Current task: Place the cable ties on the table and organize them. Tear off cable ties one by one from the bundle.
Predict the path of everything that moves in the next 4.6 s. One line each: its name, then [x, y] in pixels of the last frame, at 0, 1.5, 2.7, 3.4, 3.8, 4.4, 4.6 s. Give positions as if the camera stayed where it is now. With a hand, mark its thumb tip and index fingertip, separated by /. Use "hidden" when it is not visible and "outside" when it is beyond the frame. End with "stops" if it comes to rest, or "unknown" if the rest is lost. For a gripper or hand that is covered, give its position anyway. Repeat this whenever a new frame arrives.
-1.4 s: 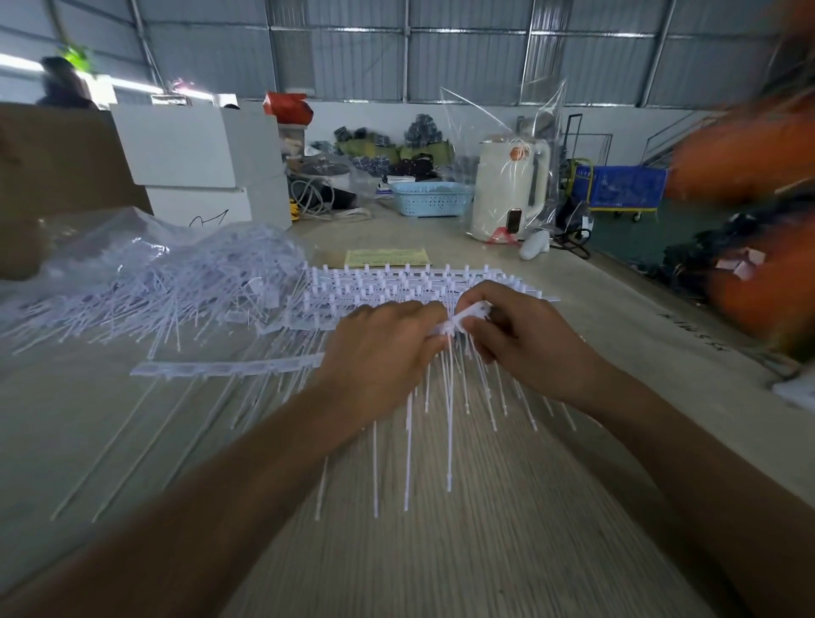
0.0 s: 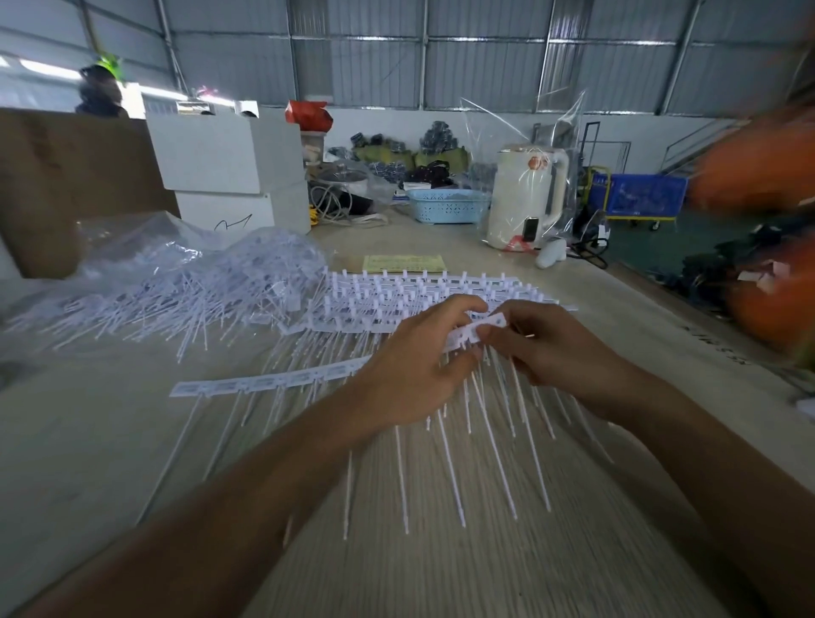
strip of joined white cable ties: [350, 367] [333, 377] [334, 371] [335, 373] [339, 369] [331, 369] [332, 374]
bunch of separated white cable ties: hidden hidden [494, 317] [511, 296] [486, 310] [492, 299] [488, 318]
left hand: [480, 347]/[490, 304] [461, 338]/[470, 326] [464, 344]/[468, 322] [469, 346]/[467, 330] [477, 350]/[461, 338] [467, 341]/[455, 325] [464, 343]/[459, 334]
right hand: [476, 322]/[495, 345] [486, 318]/[474, 316] [496, 306]/[499, 327] [503, 301]/[488, 320] [464, 320]/[500, 366] [472, 316]/[508, 345] [466, 325]/[483, 364]

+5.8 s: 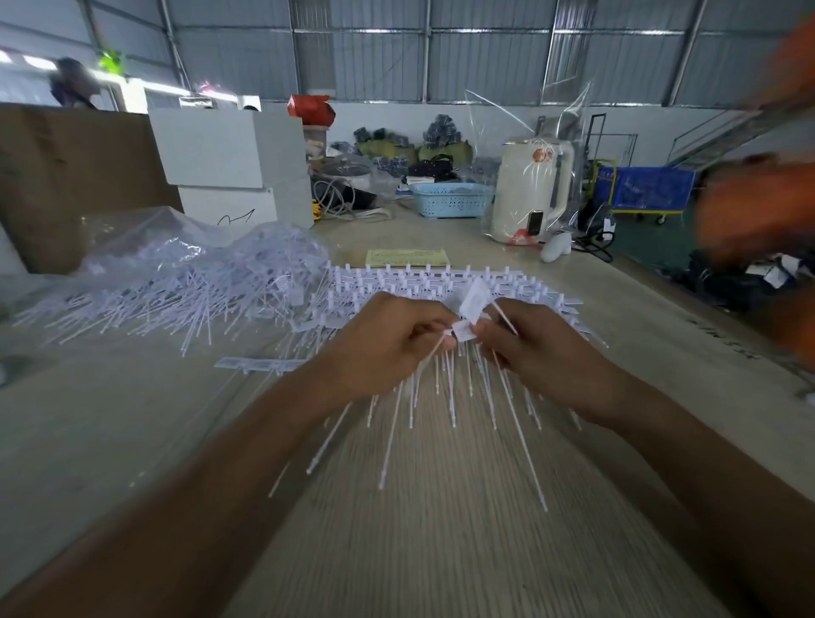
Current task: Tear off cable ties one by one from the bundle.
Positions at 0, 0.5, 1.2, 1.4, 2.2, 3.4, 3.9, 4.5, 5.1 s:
strip of joined white cable ties: [363, 354] [362, 355] [360, 356] [366, 359] [371, 355] [378, 355] [374, 358] [382, 364] [360, 289]
bunch of separated white cable ties: [495, 308] [509, 292] [506, 299] [500, 292] [494, 296] [496, 301] [504, 291] [512, 291] [517, 281]
left hand: [448, 333]/[458, 330] [449, 321]/[454, 320] [451, 341]/[470, 309] [462, 344]/[458, 298] [484, 343]/[470, 292] [448, 326]/[448, 317] [443, 323]/[454, 322] [457, 350]/[456, 338] [445, 285]/[449, 253]
right hand: [473, 319]/[491, 350] [479, 306]/[495, 351] [492, 298]/[490, 339] [477, 302]/[461, 325] [469, 312]/[498, 337] [474, 311]/[476, 342] [487, 292]/[506, 321] [490, 297]/[477, 326] [503, 273]/[479, 309]

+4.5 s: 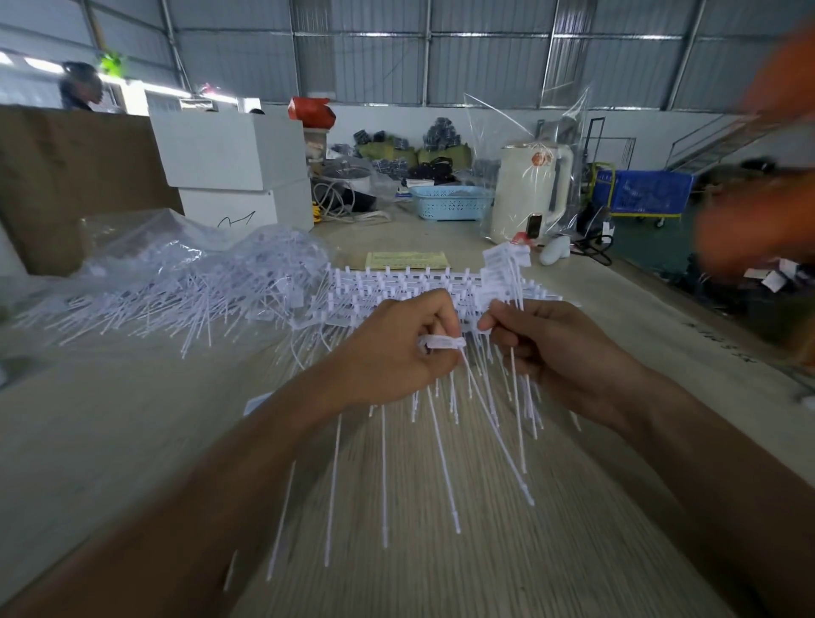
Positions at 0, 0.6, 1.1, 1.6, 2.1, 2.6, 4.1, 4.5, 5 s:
strip of joined white cable ties: [382, 367] [361, 293] [401, 341] [392, 327] [396, 340] [401, 350] [419, 343] [429, 337] [435, 327]
bunch of separated white cable ties: [512, 296] [516, 286] [524, 290] [496, 309] [499, 300] [502, 298] [503, 298] [507, 292] [516, 289]
left hand: [457, 354]/[456, 342] [445, 289]/[449, 257] [467, 323]/[469, 307] [441, 328]/[448, 306] [440, 328]/[436, 325] [453, 334]/[443, 343] [451, 323]/[474, 300] [462, 335]/[461, 308] [452, 327]/[455, 312]
right hand: [490, 301]/[476, 330] [503, 278]/[479, 313] [491, 301]/[504, 324] [471, 326]/[467, 356] [472, 317]/[480, 351] [472, 318]/[487, 350] [484, 316]/[476, 337] [477, 297]/[496, 342] [488, 300]/[480, 332]

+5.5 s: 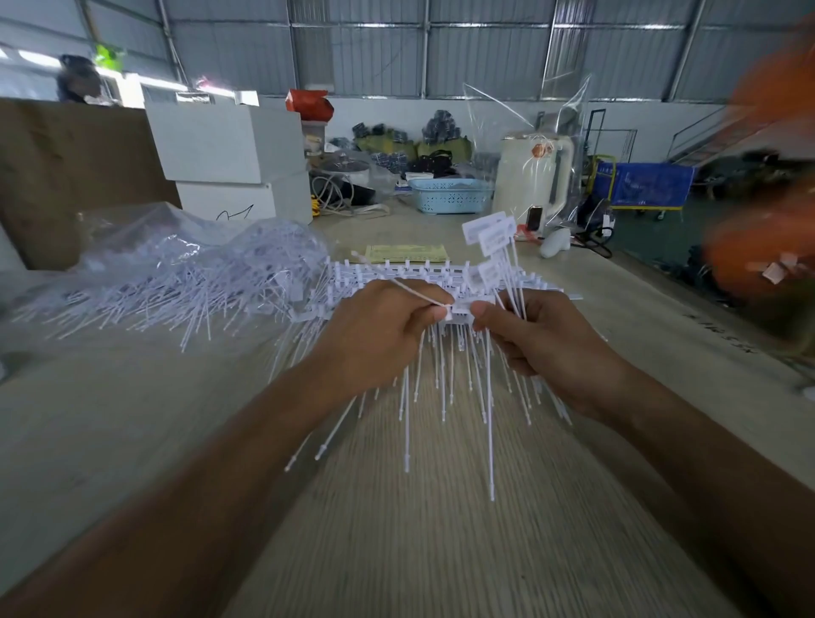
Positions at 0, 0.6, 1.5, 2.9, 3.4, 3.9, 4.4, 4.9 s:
strip of joined white cable ties: [433, 319] [433, 308] [438, 327] [437, 315] [436, 299] [435, 328] [438, 315] [435, 308]
bunch of separated white cable ties: [507, 280] [509, 280] [488, 294] [500, 280] [497, 283] [497, 285] [504, 279] [485, 285]
left hand: [439, 301]/[450, 300] [439, 287]/[455, 297] [474, 338]/[454, 312] [440, 306]/[445, 323] [443, 297]/[443, 289] [437, 322]/[438, 340] [461, 329]/[460, 310] [456, 320]/[434, 302]
right hand: [475, 302]/[481, 333] [479, 294]/[479, 328] [462, 303]/[497, 341] [477, 300]/[476, 321] [469, 304]/[504, 329] [479, 302]/[494, 331] [491, 288]/[494, 310] [467, 295]/[470, 334]

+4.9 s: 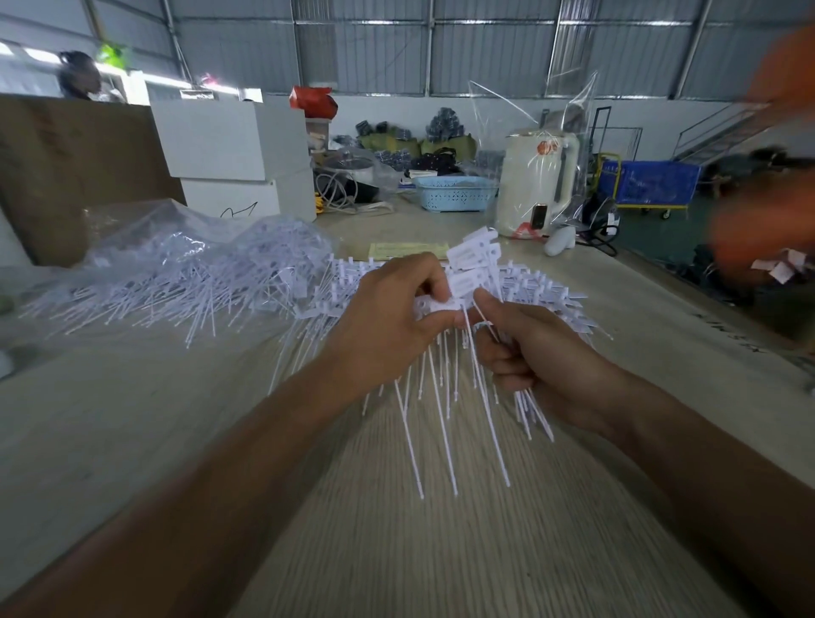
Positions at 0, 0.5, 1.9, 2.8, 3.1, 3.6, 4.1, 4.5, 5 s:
strip of joined white cable ties: [439, 306] [449, 300] [440, 303] [438, 316] [443, 313] [454, 304] [450, 304] [444, 297] [361, 259]
bunch of separated white cable ties: [490, 283] [517, 278] [517, 262] [513, 281] [493, 287] [505, 279] stops
left hand: [461, 317]/[439, 299] [439, 321]/[461, 283] [442, 284]/[453, 299] [457, 324]/[457, 306] [463, 323]/[449, 306] [440, 320]/[462, 287] [450, 307]/[455, 295] [441, 283]/[435, 319] [360, 260]/[373, 256]
right hand: [472, 292]/[475, 332] [491, 288]/[489, 311] [490, 277]/[508, 317] [491, 294]/[481, 319] [465, 305]/[490, 336] [482, 296]/[480, 321] [485, 292]/[476, 321] stops

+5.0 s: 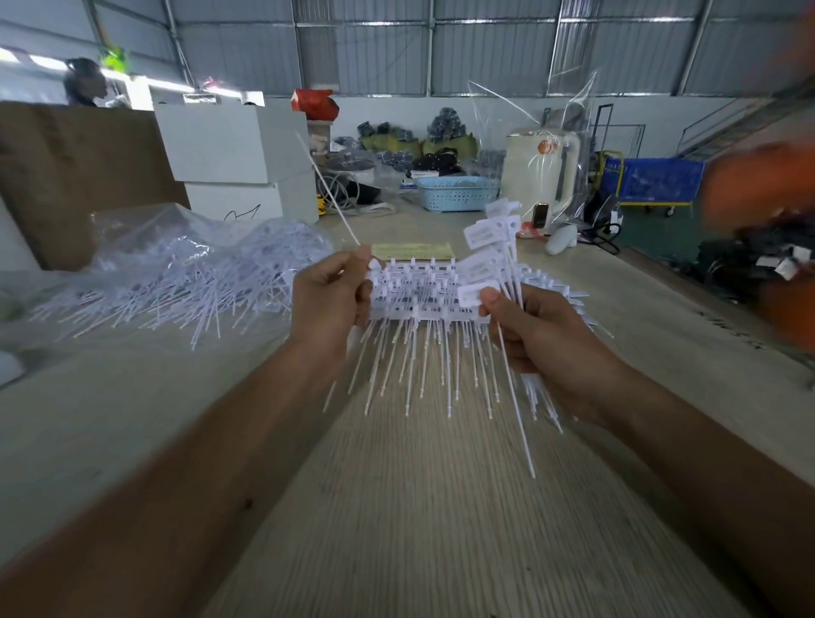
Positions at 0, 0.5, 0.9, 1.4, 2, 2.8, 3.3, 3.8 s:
strip of joined white cable ties: [364, 260] [443, 295] [439, 298] [442, 293] [417, 291] hidden hidden hidden
bunch of separated white cable ties: [504, 273] [501, 278] [498, 275] [491, 271] [514, 261] [495, 262] [451, 278] [468, 287]
left hand: [363, 261]/[376, 257] [451, 297]/[458, 281] [458, 302]/[456, 289] [453, 299]/[452, 288] [429, 273]/[431, 276] [493, 286]/[495, 301] [477, 276]/[494, 320] [502, 312]/[484, 337]
right hand: [485, 289]/[483, 318] [481, 289]/[483, 318] [476, 291]/[477, 320] [478, 288]/[462, 314] [495, 273]/[480, 302] [478, 281]/[456, 305] [431, 343]/[413, 352] [429, 370]/[421, 386]

